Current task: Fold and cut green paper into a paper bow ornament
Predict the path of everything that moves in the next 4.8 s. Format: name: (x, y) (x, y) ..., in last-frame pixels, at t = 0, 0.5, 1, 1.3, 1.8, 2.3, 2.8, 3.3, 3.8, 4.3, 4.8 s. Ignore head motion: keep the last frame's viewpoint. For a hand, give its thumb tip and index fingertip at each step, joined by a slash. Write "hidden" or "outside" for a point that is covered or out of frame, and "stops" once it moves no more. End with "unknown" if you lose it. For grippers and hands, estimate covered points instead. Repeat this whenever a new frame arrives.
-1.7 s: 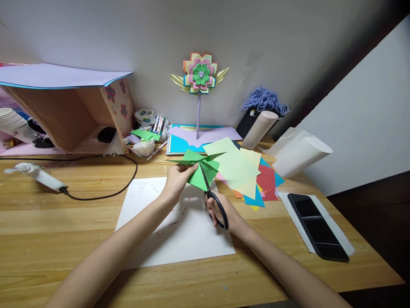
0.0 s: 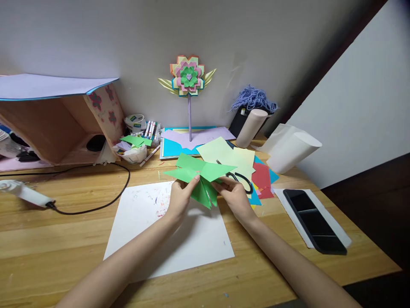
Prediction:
folded green paper bow: (202, 180) (212, 175) (190, 193) (173, 197) (168, 196) (174, 197) (173, 198) stops
left hand: (199, 176)/(199, 172) (196, 165)/(210, 185) (196, 195)/(193, 200) (179, 200)/(176, 206) (173, 200)/(175, 200) (179, 201)/(177, 202) (178, 200)/(178, 203) (177, 200)/(175, 205) (174, 199)/(173, 199) (176, 201)/(178, 198) (179, 203)/(181, 202)
right hand: (212, 184)/(208, 180) (231, 181)/(221, 179) (207, 199)/(197, 201) (191, 206)/(181, 209) (186, 213)/(178, 213) (190, 190)/(193, 196) (190, 190)/(195, 197) (183, 207)/(184, 201) (191, 194)/(192, 180) (187, 203)/(186, 204) (187, 198)/(191, 201)

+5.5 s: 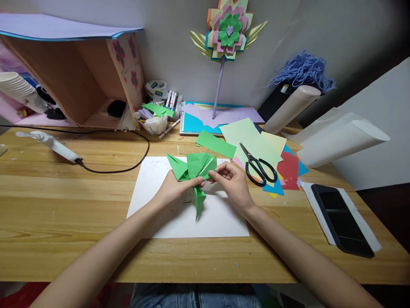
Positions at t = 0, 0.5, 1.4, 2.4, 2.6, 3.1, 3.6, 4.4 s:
right hand: (210, 172)/(216, 175) (209, 172)/(217, 176) (207, 176)/(219, 170) (207, 177)/(207, 175) (207, 178)/(207, 175) (207, 178)/(206, 187) (210, 178)/(204, 176) (210, 182)/(204, 181)

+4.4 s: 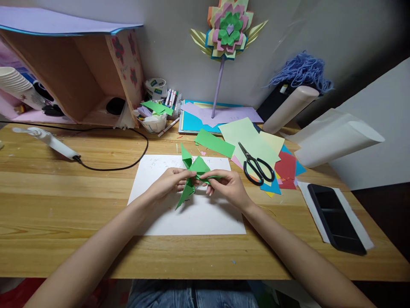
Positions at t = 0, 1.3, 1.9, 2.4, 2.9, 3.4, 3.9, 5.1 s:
folded green paper bow: (195, 175) (193, 173) (195, 175) (193, 176) (191, 174) (192, 173) (192, 172) (188, 166)
left hand: (198, 174)/(199, 181) (197, 176)/(192, 179) (198, 179)/(189, 181) (198, 180)/(195, 181) (199, 181)/(196, 180) (195, 177)/(193, 180) (197, 176)/(193, 180) (190, 167)/(185, 173)
right hand: (208, 181)/(202, 180) (208, 175)/(204, 179) (204, 180)/(203, 186) (203, 182)/(202, 186) (200, 183)/(201, 184) (208, 184)/(198, 180) (206, 179)/(204, 180) (214, 165)/(204, 174)

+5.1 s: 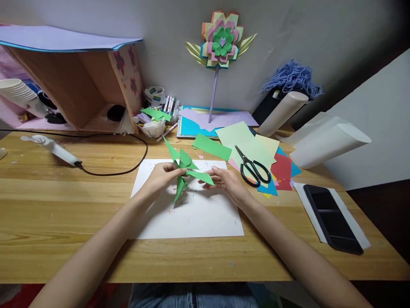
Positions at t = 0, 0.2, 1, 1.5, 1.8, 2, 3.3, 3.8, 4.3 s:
folded green paper bow: (186, 169) (188, 172) (190, 174) (192, 177) (192, 178) (191, 178) (191, 179) (196, 180) (196, 174)
left hand: (188, 170)/(183, 176) (191, 173)/(186, 179) (192, 170)/(191, 175) (196, 175)/(195, 178) (196, 174)/(194, 177) (196, 175)/(194, 178) (193, 176)/(192, 177) (198, 181)/(196, 181) (182, 162)/(180, 157)
right hand: (211, 168)/(202, 176) (202, 181)/(200, 186) (217, 160)/(212, 171) (211, 172)/(212, 175) (211, 171)/(209, 174) (210, 173)/(209, 175) (207, 177)/(207, 180) (205, 177)/(204, 178) (208, 172)/(209, 176)

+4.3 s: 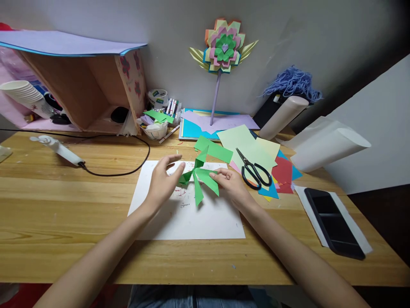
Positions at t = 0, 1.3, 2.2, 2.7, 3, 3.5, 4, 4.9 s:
folded green paper bow: (198, 175) (192, 170) (189, 167) (189, 166) (189, 166) (190, 166) stops
left hand: (185, 164)/(183, 158) (194, 166)/(194, 167) (194, 162)/(195, 165) (193, 161)/(195, 166) (196, 164)/(196, 166) (192, 161)/(195, 166) (196, 165)/(195, 167) (197, 163)/(193, 165)
right hand: (210, 174)/(211, 178) (204, 167)/(200, 172) (205, 174)/(197, 167) (204, 176)/(194, 170) (202, 177)/(192, 171) (202, 179)/(192, 173) (204, 173)/(200, 165) (201, 169)/(206, 179)

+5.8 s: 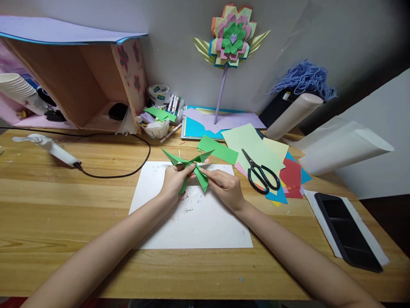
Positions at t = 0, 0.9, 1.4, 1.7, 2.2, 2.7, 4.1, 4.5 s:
folded green paper bow: (193, 168) (194, 168) (194, 169) (195, 168) (197, 170) (194, 169) (210, 167) (201, 182)
left hand: (197, 164)/(197, 167) (197, 163)/(197, 166) (199, 165)/(198, 168) (199, 164)/(198, 167) (203, 166)/(201, 170) (200, 164)/(198, 169) (199, 168)/(188, 161) (211, 175)/(206, 184)
right hand: (210, 178)/(200, 170) (207, 180)/(197, 175) (207, 181)/(197, 176) (206, 176)/(200, 177) (203, 173)/(204, 177) (204, 175)/(203, 176) (214, 167)/(216, 170) (211, 175)/(214, 177)

